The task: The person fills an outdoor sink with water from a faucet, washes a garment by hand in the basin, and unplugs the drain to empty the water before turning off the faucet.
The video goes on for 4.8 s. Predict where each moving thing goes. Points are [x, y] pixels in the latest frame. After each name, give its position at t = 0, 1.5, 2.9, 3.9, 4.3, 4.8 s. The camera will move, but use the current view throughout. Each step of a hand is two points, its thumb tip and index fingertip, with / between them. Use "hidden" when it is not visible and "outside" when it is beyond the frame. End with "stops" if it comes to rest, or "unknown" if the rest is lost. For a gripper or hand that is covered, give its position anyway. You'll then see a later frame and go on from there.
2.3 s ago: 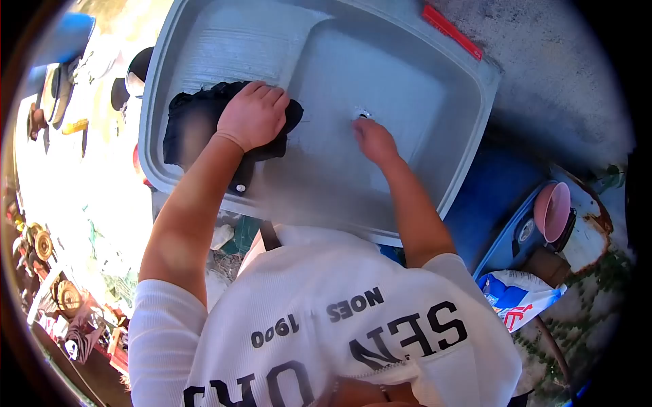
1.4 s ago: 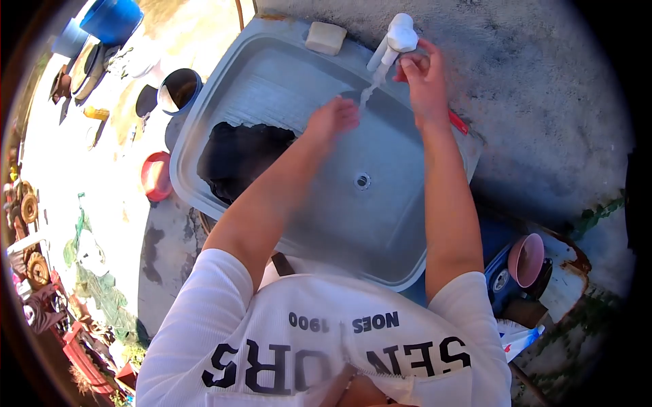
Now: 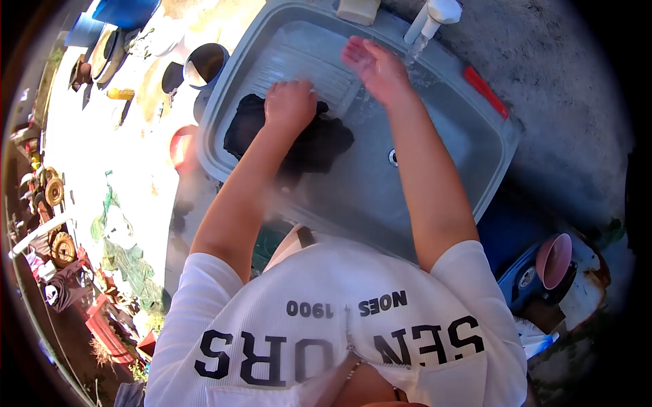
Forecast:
black garment: [290, 137] [297, 137] [267, 128] [279, 141] [324, 159] [385, 178]
left hand: [311, 93]/[307, 89] [315, 99]/[309, 103] [379, 54]/[393, 55] [276, 102]/[258, 78] [301, 174]/[282, 116] [354, 182]/[374, 147]
right hand: [368, 40]/[355, 40] [398, 177]/[405, 162] [411, 55]/[400, 55] [317, 158]/[311, 120] [366, 175]/[366, 150] [425, 192]/[426, 171]

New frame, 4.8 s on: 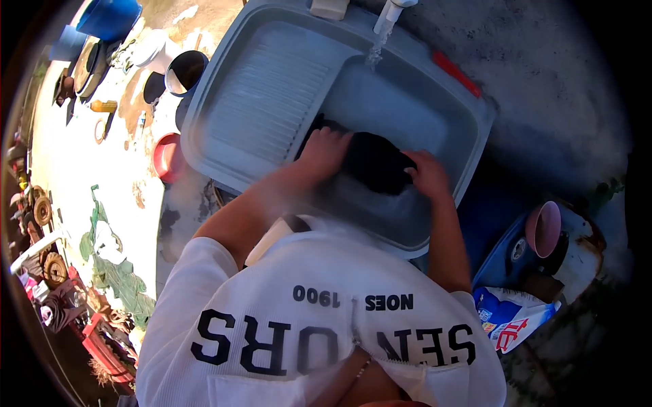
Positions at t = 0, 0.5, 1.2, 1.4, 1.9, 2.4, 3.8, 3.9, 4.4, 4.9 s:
black garment: [365, 161] [356, 152] [359, 146] [360, 147] [364, 149] [377, 159] [366, 158] [368, 154] [374, 150] [371, 148]
right hand: [405, 172]/[404, 151] [350, 160]/[357, 134] [352, 152]/[357, 127] [354, 154]/[358, 127] [383, 143]/[398, 126] [412, 159]/[420, 161] [356, 145]/[369, 123] [357, 141]/[370, 121] [361, 137]/[372, 117] [376, 119]/[387, 105]

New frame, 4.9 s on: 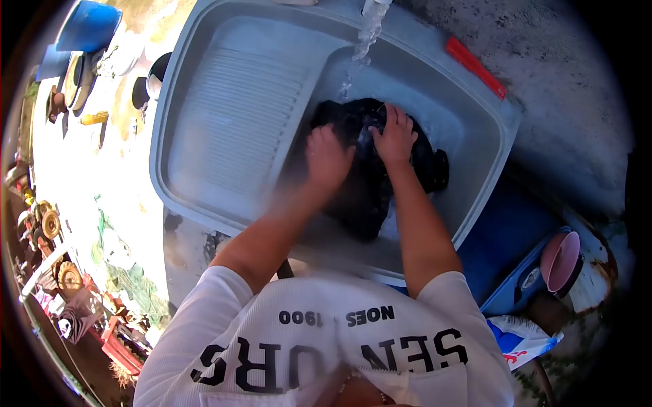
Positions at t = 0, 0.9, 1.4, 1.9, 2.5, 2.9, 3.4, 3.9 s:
black garment: [367, 165] [420, 258] [383, 172] [380, 159] [380, 154] [370, 159] [390, 242] [384, 204]
left hand: [350, 151]/[330, 125] [228, 160]/[240, 125] [307, 200]/[317, 184] [354, 183]/[356, 146] [351, 172]/[352, 143] [329, 174]/[333, 158] [266, 184]/[282, 174] [295, 163]/[310, 156]
right hand: [374, 125]/[387, 107] [583, 293]/[585, 263] [397, 225]/[401, 214] [357, 180]/[378, 152] [354, 174]/[376, 152] [365, 215]/[376, 189] [524, 273]/[537, 252] [518, 194]/[517, 177]

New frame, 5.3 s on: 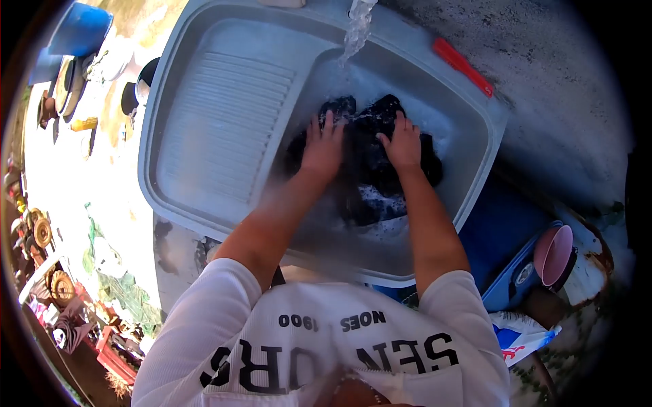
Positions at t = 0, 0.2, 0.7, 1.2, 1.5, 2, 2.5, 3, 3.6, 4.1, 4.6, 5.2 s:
black garment: [365, 158] [363, 179] [353, 173] [353, 209] [427, 285] [371, 191] [361, 170] [362, 168] [352, 177] [346, 195] [359, 185] [349, 178]
left hand: [340, 149]/[339, 119] [314, 149]/[308, 129] [265, 176]/[273, 158] [285, 188]/[259, 145] [333, 224]/[351, 162] [299, 196]/[303, 168] [355, 173]/[355, 132] [350, 158]/[352, 127] [331, 189]/[336, 173] [324, 225]/[335, 198] [375, 303]/[389, 270] unknown
right hand: [383, 133]/[394, 111] [412, 152]/[411, 149] [354, 190]/[378, 164] [422, 243]/[430, 232] [486, 395]/[501, 388] [443, 191]/[446, 179] [363, 145]/[374, 122] [362, 138]/[372, 112] [391, 186]/[402, 170] [389, 193]/[405, 172] [387, 200]/[404, 182] [390, 197]/[407, 178]

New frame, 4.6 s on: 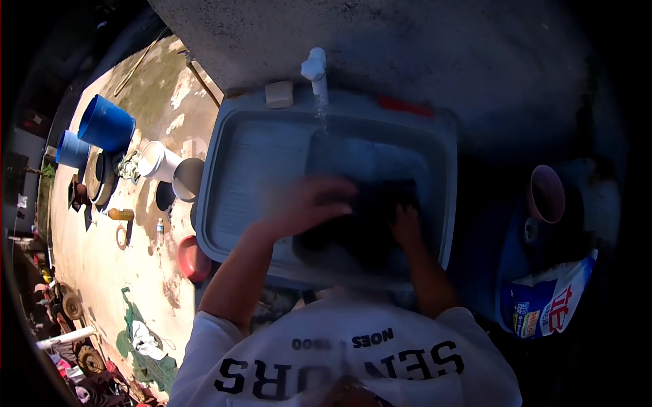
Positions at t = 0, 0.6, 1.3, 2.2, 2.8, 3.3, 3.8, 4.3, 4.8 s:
black garment: [365, 219] [356, 216] [354, 216] [353, 208] [344, 180] [365, 180] [363, 183] [362, 179] [356, 187]
left hand: [350, 212]/[353, 197] [409, 358]/[400, 388] [366, 370]/[378, 376] [315, 215]/[314, 198] [257, 169]/[274, 166] [350, 191]/[350, 165] [357, 184]/[346, 168] [343, 169]/[332, 157] [308, 170]/[309, 169]
right hand: [389, 223]/[398, 206] [392, 221]/[399, 202] [392, 219]/[401, 199] [397, 207]/[399, 196] [415, 192]/[417, 178] [380, 186]/[385, 164] [364, 173]/[372, 155] [379, 176]/[389, 158] [417, 196]/[423, 188]

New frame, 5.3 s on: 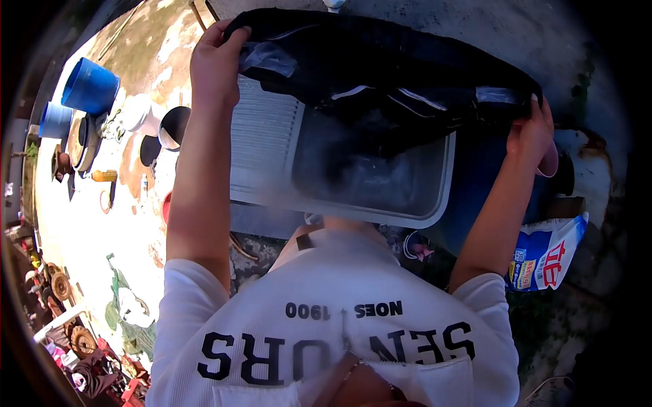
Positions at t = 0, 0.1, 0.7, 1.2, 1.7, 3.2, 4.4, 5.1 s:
black garment: [382, 79] [385, 74] [366, 121] [358, 135] [358, 133] [355, 137] [403, 66] [361, 121]
left hand: [245, 27]/[244, 22] [231, 19]/[230, 13] [310, 98]/[304, 90] [352, 144]/[334, 115] [346, 132]/[336, 114] [308, 157]/[305, 143] outside [344, 108]/[335, 84]
right hand: [534, 97]/[534, 88] [557, 99]/[554, 87] [419, 113]/[424, 100] [363, 125]/[369, 104] [373, 122]/[368, 101] [352, 23]/[355, 15] [578, 72]/[569, 63] [369, 105]/[376, 85]

